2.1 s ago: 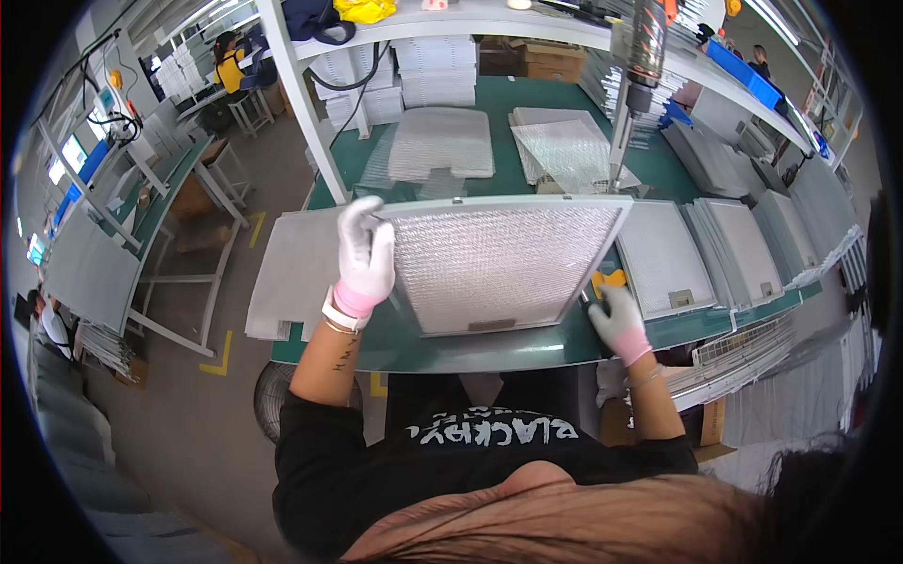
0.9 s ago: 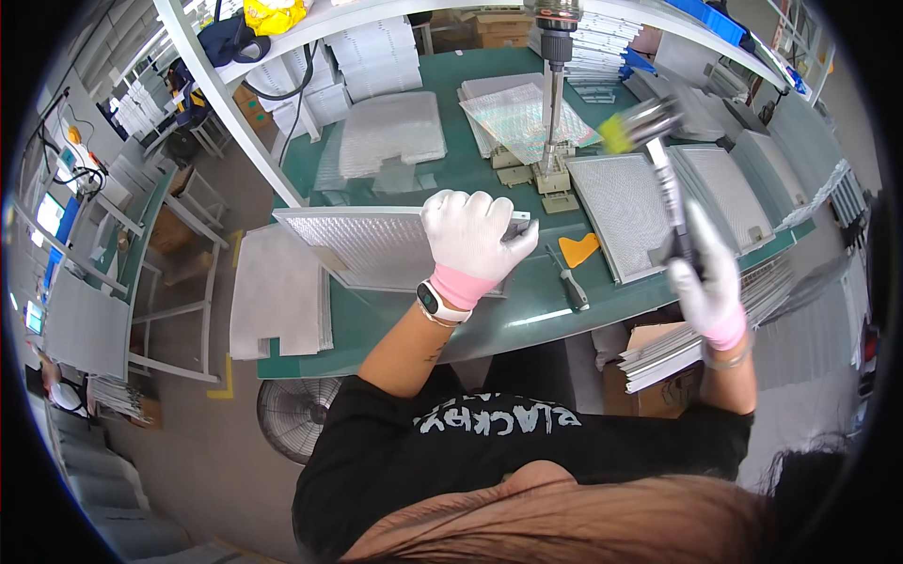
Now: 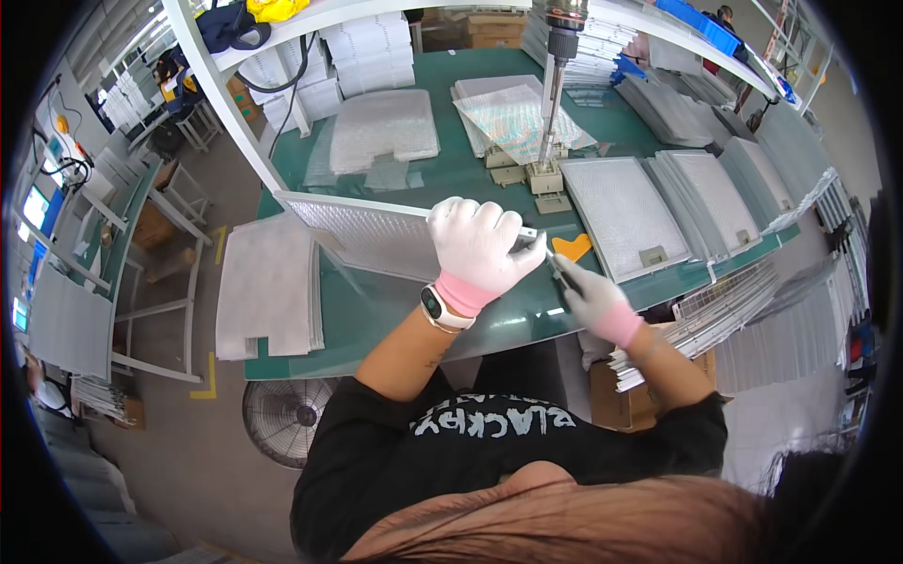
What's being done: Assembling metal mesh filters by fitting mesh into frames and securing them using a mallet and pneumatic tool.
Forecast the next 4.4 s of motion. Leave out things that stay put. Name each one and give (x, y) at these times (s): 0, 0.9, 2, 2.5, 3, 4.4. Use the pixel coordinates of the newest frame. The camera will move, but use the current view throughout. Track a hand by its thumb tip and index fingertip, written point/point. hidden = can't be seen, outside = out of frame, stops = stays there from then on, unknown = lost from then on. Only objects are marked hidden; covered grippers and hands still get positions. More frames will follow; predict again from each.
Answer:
framed metal mesh filter: (402, 240) (406, 228) (393, 223) (398, 226) (365, 297) (625, 217)
black-handled mallet: (556, 264) (527, 264) stops
orange and grey pneumatic screwdriver: (563, 31) (626, 59) (584, 94) (605, 85) (608, 31) (608, 31)
left hand: (531, 236)/(509, 239) (538, 214)/(518, 224) (519, 220)/(517, 203) (535, 237)/(521, 209) (321, 337)/(322, 328) (307, 330)/(269, 322)
right hand: (572, 293)/(562, 257) outside (647, 38)/(613, 18) (653, 18)/(628, 0) (585, 160)/(613, 109) (669, 254)/(683, 251)

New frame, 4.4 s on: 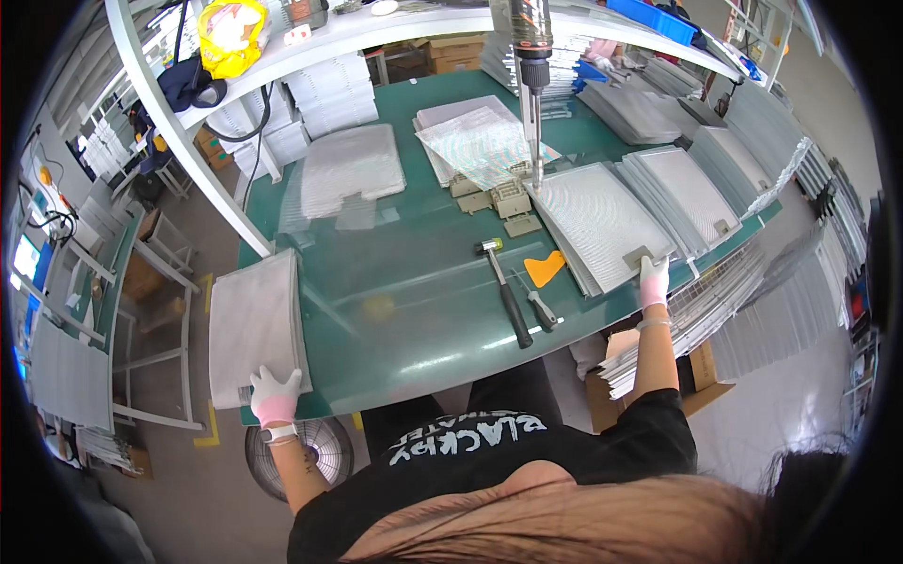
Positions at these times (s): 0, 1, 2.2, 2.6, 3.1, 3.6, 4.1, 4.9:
fine grey notched mesh sheet: (255, 327) (391, 311) (380, 304) (382, 305) (386, 307) (387, 305) hidden hidden
notched expanded metal mesh sheet: (343, 175) (343, 175) (362, 281) (379, 302) (385, 303) (386, 304) (404, 297) (396, 294)
shiny notched metal mesh sheet: (483, 145) (483, 145) (483, 145) (483, 145) (483, 145) (483, 145) (478, 144) (367, 255)
left hand: (296, 374)/(259, 368) (382, 312)/(372, 298) (316, 350)/(304, 329) (339, 351)/(312, 328) (346, 347)/(318, 324) (347, 347)/(320, 325) (370, 353)/(352, 330) (352, 343)/(339, 317)
right hand: (648, 256)/(663, 251) (437, 320)/(431, 291) (476, 293)/(460, 273) (453, 328)/(455, 284) (451, 326)/(448, 298) (451, 327)/(448, 302) (481, 190)/(500, 167) (471, 309)/(489, 245)

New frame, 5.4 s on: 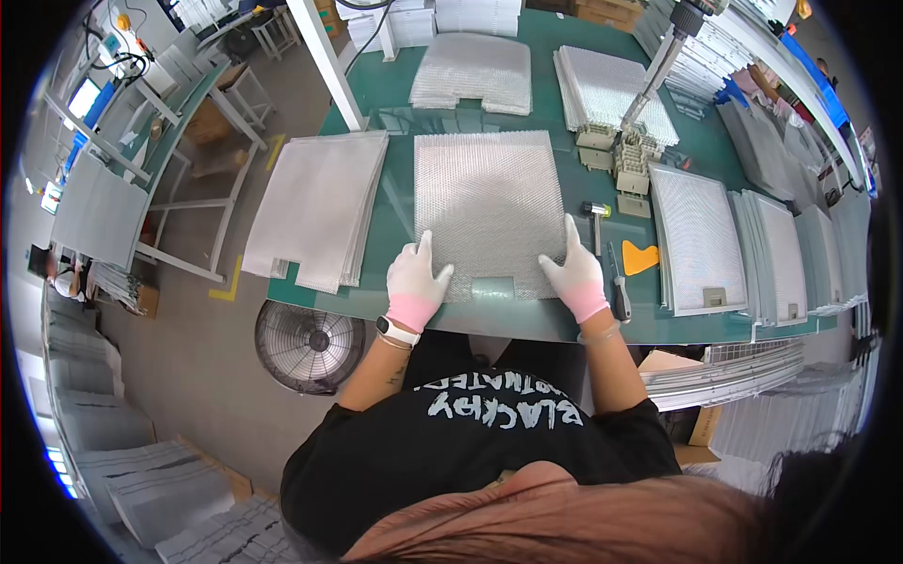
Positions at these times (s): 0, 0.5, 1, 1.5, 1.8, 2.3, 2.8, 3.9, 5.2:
shiny notched metal mesh sheet: (488, 213) (488, 216) (491, 241) (496, 247) (488, 254) (489, 259) (491, 258) (483, 262) (510, 296)
grey plastic latch: (634, 206) (634, 206) (630, 204) (643, 205) (598, 283) (500, 355) (494, 357) (487, 355) (539, 379)
left hand: (449, 268)/(425, 232) (450, 267)/(427, 230) (450, 298)/(452, 261) (460, 325)/(476, 328) (457, 330)/(470, 331) (461, 341)/(474, 335) (467, 356)/(469, 337) (477, 346)/(484, 360) (536, 358)/(554, 328)
right hand: (545, 260)/(572, 217) (543, 258)/(559, 228) (620, 216)/(631, 204) (643, 218)/(645, 213) (586, 289)/(598, 290) (500, 362)/(493, 358) (491, 365)/(485, 359) (521, 340)/(513, 350) (554, 359)/(545, 358)

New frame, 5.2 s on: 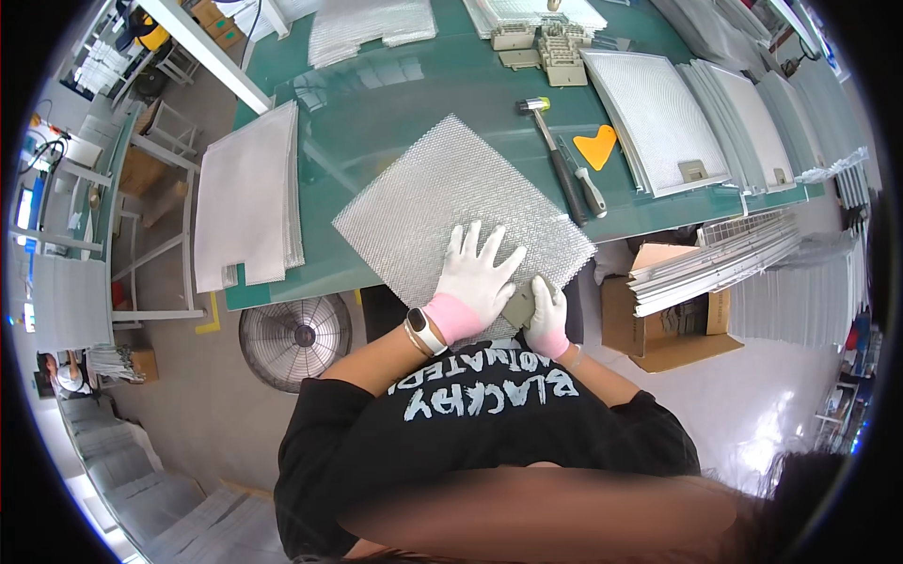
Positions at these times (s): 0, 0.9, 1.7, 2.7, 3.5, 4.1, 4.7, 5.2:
shiny notched metal mesh sheet: (459, 226) (415, 153) (415, 153) (379, 131) (395, 129) (409, 135) (422, 83) (275, 17)
grey plastic latch: (519, 307) (425, 220) (425, 220) (391, 192) (413, 189) (429, 194) (454, 216) (340, 188)
bendable aluminium frame strip: hidden (695, 249) (552, 363) (508, 266) (540, 256) (548, 252) (563, 263) (534, 226)
left hand: (511, 285)/(521, 247) (510, 318)/(523, 298) (318, 271)/(352, 290) (456, 165)/(469, 160) (478, 166)/(496, 162) (345, 210)/(331, 176) (330, 236)/(295, 194) (212, 232)/(220, 250)
right hand: (534, 281)/(524, 283) (552, 296)/(558, 289) (756, 210)/(742, 210) (509, 266)/(506, 229) (506, 189)/(505, 159) (511, 175)/(507, 176) (551, 205)/(538, 189) (502, 115)/(511, 114)

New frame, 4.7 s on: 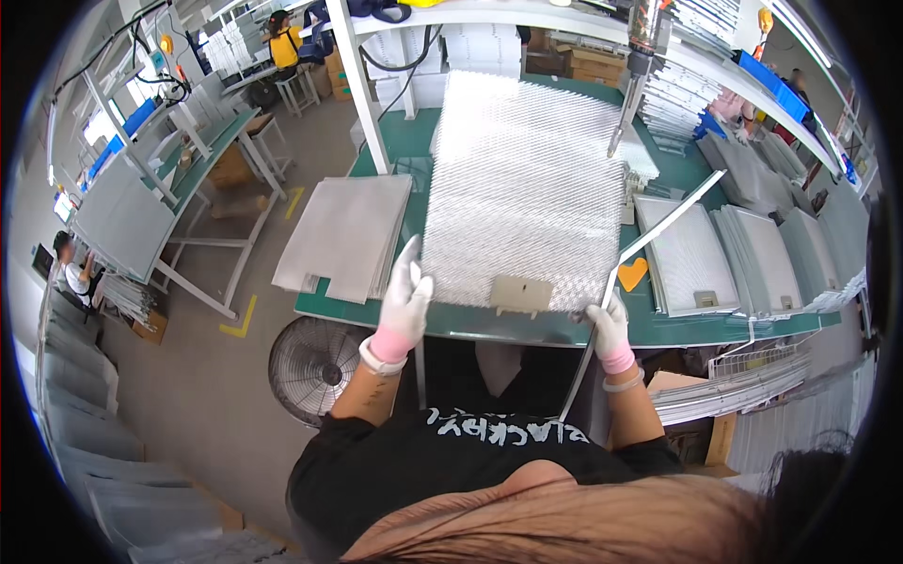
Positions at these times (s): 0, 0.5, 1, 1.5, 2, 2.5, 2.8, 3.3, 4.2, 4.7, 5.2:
shiny notched metal mesh sheet: (525, 195) (463, 118) (512, 106) (505, 197) (497, 244) (500, 238) (502, 239) (490, 257) (486, 363) (493, 256) (489, 385)
grey plastic latch: (521, 293) (464, 240) (498, 224) (495, 280) (488, 297) (488, 297) (491, 295) (488, 297) (482, 300) (485, 306) (487, 311)
bendable aluminium frame strip: (590, 345) (578, 298) (589, 258) (594, 262) (603, 247) (605, 261) (606, 260) (620, 241) (592, 338) (623, 244) (596, 352)
left hand: (429, 278)/(412, 240) (356, 231)/(353, 246) (417, 219)/(414, 212) (411, 228)/(411, 199) (414, 257)/(412, 233) (464, 296)/(399, 260) (448, 297)/(406, 262) (388, 277)/(391, 273) (508, 322)/(529, 326) (399, 263)/(393, 273) (432, 349)/(451, 328)
right hand: (589, 307)/(581, 293) (572, 226)/(577, 227) (582, 226)/(585, 222) (598, 217)/(597, 200) (584, 249)/(582, 235) (610, 201)/(608, 192) (610, 202)/(608, 192) (615, 254)/(614, 251) (617, 388)/(614, 377) (605, 256)/(603, 258) (608, 410)/(605, 402)

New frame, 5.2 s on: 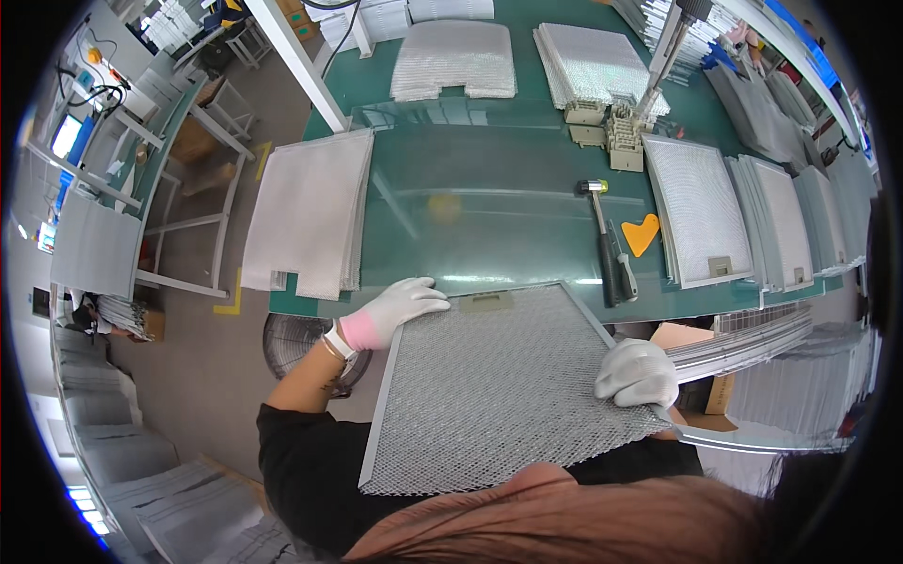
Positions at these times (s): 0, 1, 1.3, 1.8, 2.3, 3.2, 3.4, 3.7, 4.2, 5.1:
shiny notched metal mesh sheet: (494, 388) (495, 379) (493, 303) (489, 220) (492, 237) (503, 266) (497, 269) (497, 264) (492, 290) (471, 256)
grey plastic latch: (484, 302) hidden hidden (480, 283) (485, 286) (505, 308) (501, 313) (499, 315) (498, 322) (473, 318)
bendable aluminium frame strip: (607, 338) (603, 325) (642, 264) (612, 195) (626, 220) (617, 280) (620, 283) (628, 275) (604, 306) (595, 292)
left hand: (427, 331)/(445, 305) (503, 308)/(509, 288) (345, 365)/(361, 323) (362, 231)/(347, 213) (374, 253)/(362, 226) (400, 242)/(394, 214) (406, 246)/(399, 222) (405, 240)/(402, 222) (411, 255)/(407, 244) (362, 211)/(329, 179)
right hand: (619, 415)/(616, 403) (640, 401)/(619, 374) (614, 268)/(613, 264) (547, 261)/(562, 230) (617, 185)/(631, 162) (622, 239)/(545, 211) (643, 221)/(545, 198) (669, 222)/(582, 193) (590, 263)/(529, 244) (576, 215)/(500, 191)

